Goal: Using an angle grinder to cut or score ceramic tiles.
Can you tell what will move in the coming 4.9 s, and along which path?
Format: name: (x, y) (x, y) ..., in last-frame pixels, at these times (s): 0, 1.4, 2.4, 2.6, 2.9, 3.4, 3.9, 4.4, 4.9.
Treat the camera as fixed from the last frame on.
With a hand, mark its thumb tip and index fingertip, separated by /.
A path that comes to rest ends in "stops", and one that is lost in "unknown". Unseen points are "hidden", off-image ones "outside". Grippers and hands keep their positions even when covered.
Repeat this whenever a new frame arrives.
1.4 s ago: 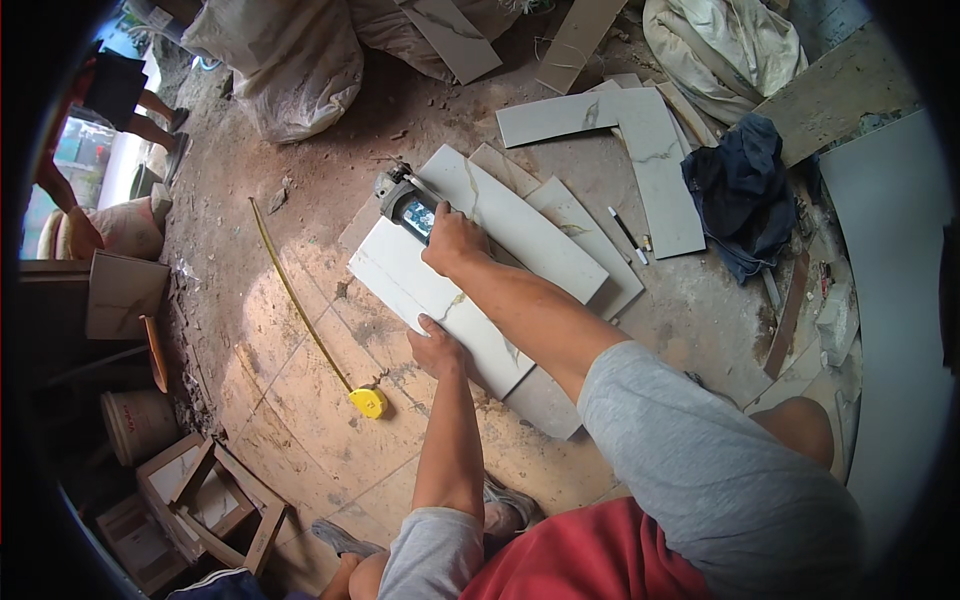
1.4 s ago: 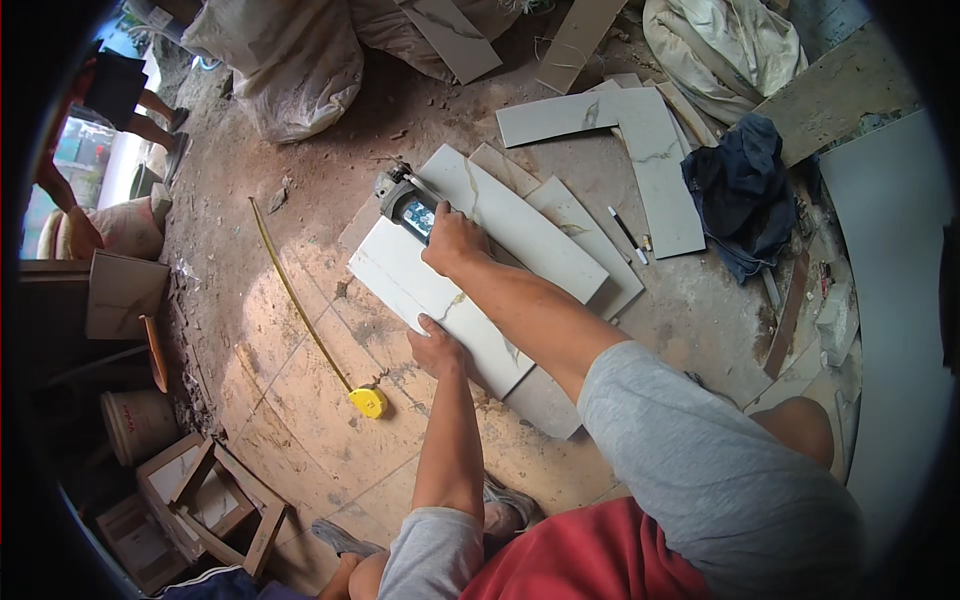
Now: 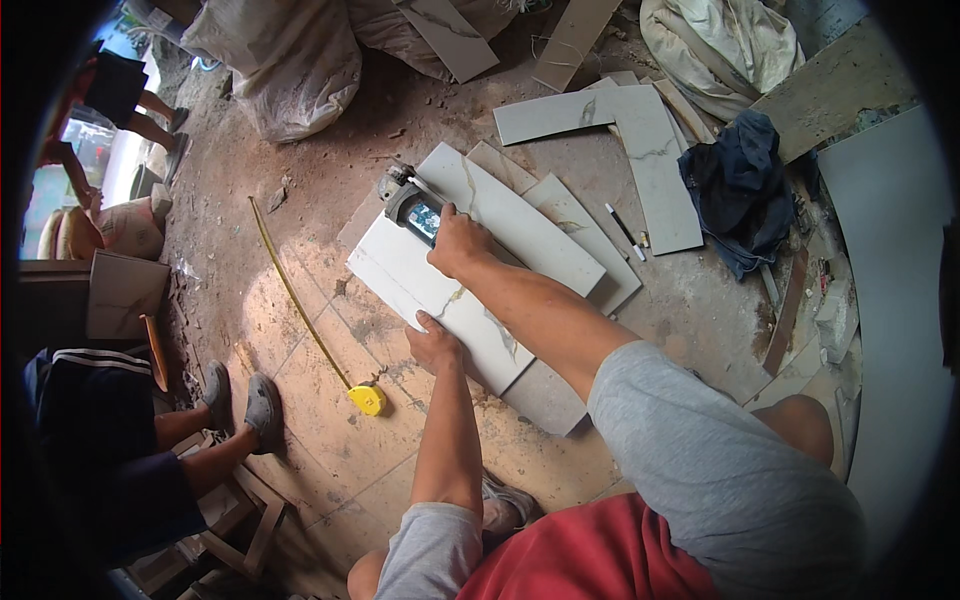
blue and silver angle grinder: (415, 211) (424, 216) (432, 221) (434, 223) (436, 224) (439, 227) (441, 230) (445, 234) (450, 236)
right hand: (445, 250)/(455, 217) (453, 259)/(464, 225) (461, 266)/(470, 232) (461, 267)/(472, 234) (465, 270)/(474, 234) (464, 274)/(479, 238) (472, 276)/(482, 240) (471, 280)/(487, 243) (474, 282)/(490, 245)

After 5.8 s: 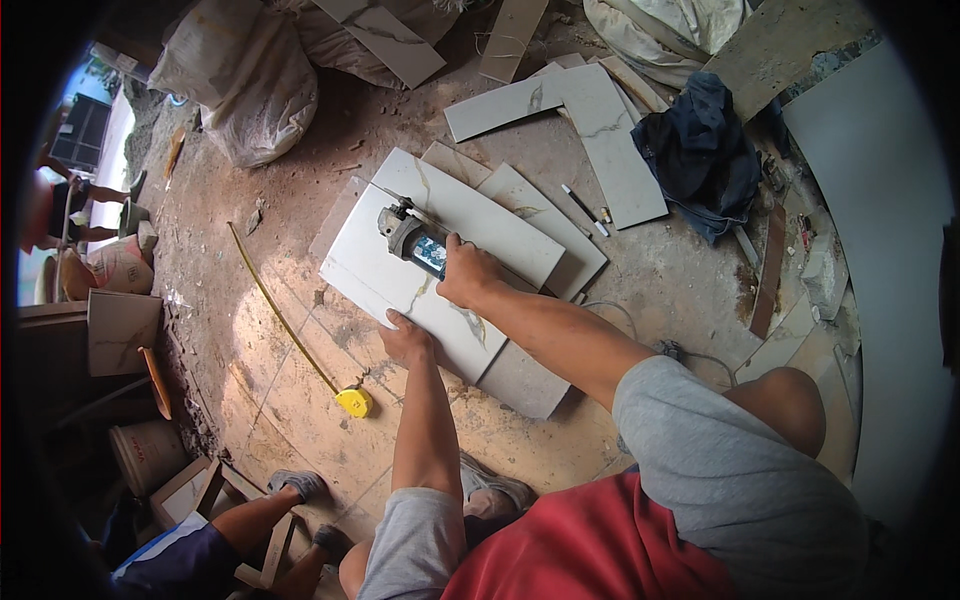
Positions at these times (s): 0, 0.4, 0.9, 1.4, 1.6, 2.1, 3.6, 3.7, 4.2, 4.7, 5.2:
blue and silver angle grinder: (418, 242) (423, 245) (425, 247) (429, 248) (430, 250) (433, 253) (444, 258) (444, 259) (447, 261) (451, 263) (456, 266)
right hand: (450, 283)/(460, 246) (452, 286)/(462, 250) (456, 288)/(466, 251) (458, 290)/(469, 253) (463, 290)/(471, 254) (462, 295)/(475, 257) (474, 300)/(486, 263) (475, 301)/(487, 264) (478, 304)/(490, 267) (483, 306)/(494, 270) (486, 309)/(498, 272)

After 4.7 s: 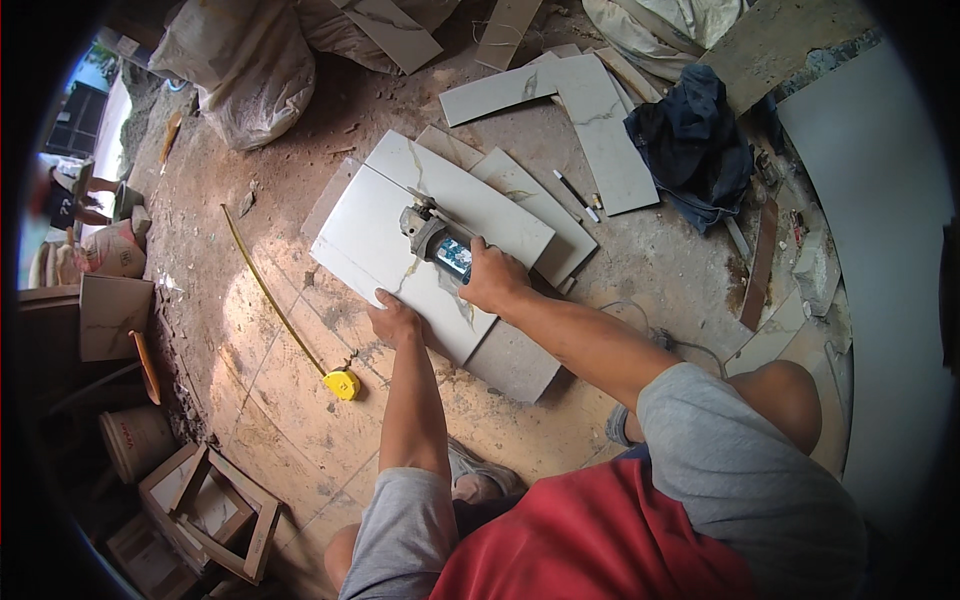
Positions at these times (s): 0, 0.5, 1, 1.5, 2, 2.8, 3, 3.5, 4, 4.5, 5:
blue and silver angle grinder: (441, 243) (446, 246) (448, 248) (452, 250) (456, 254) (464, 258) (467, 260) (468, 261) (473, 265) (477, 268) (481, 272)
right hand: (472, 287)/(485, 251) (475, 290)/(488, 254) (478, 291)/(490, 255) (481, 294)/(494, 258) (484, 295)/(497, 261) (493, 299)/(504, 265) (496, 302)/(506, 268) (501, 303)/(509, 270) (504, 307)/(513, 273) (507, 310)/(517, 275) (509, 314)/(521, 278)

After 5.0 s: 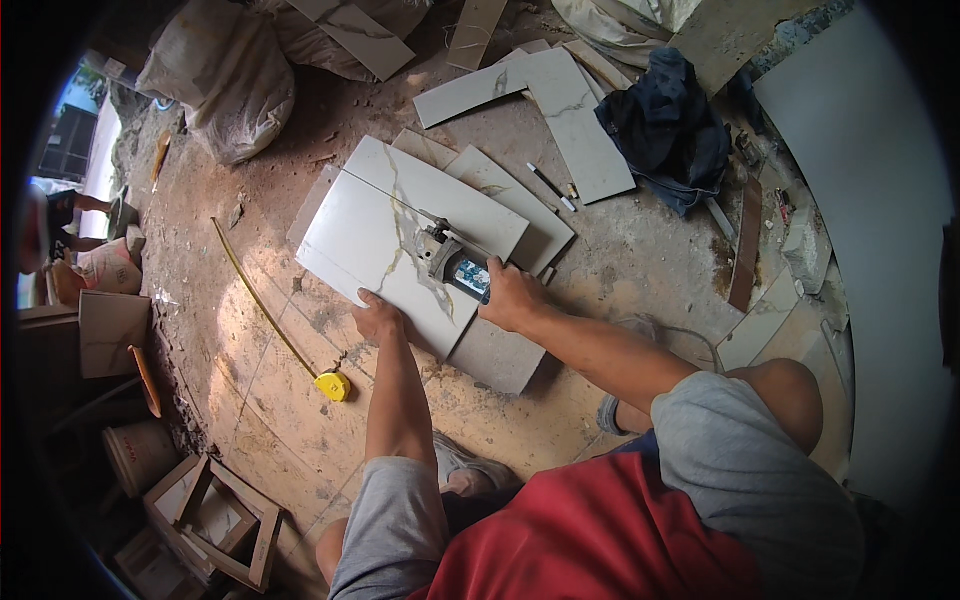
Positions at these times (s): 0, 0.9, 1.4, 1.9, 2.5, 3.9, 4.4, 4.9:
blue and silver angle grinder: (459, 267) (466, 270) (471, 272) (476, 276) (480, 278) (492, 286) (496, 287) (501, 292)
right hand: (489, 306)/(499, 270) (496, 311)/(507, 273) (499, 314)/(509, 275) (504, 316)/(514, 278) (509, 318)/(518, 282) (521, 325)/(531, 291) (525, 329)/(534, 292) (529, 332)/(540, 295)

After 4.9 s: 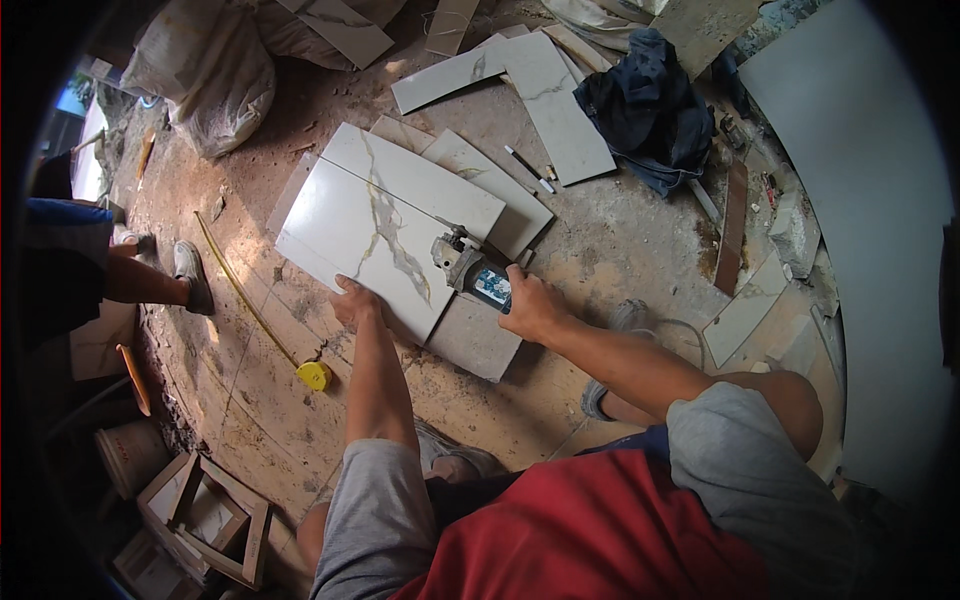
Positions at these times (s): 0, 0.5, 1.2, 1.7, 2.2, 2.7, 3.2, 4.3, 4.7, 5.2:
blue and silver angle grinder: (478, 274) (484, 278) (523, 279) (394, 232) (354, 214) (324, 201) (307, 192) (313, 182) stops
right hand: (508, 315)/(518, 277) (514, 319)/(523, 279) (545, 322)/(552, 273) (418, 273)/(422, 225) (373, 249)/(379, 209) (352, 228)/(358, 199) (337, 222)/(344, 193) (340, 211)/(347, 183) stops

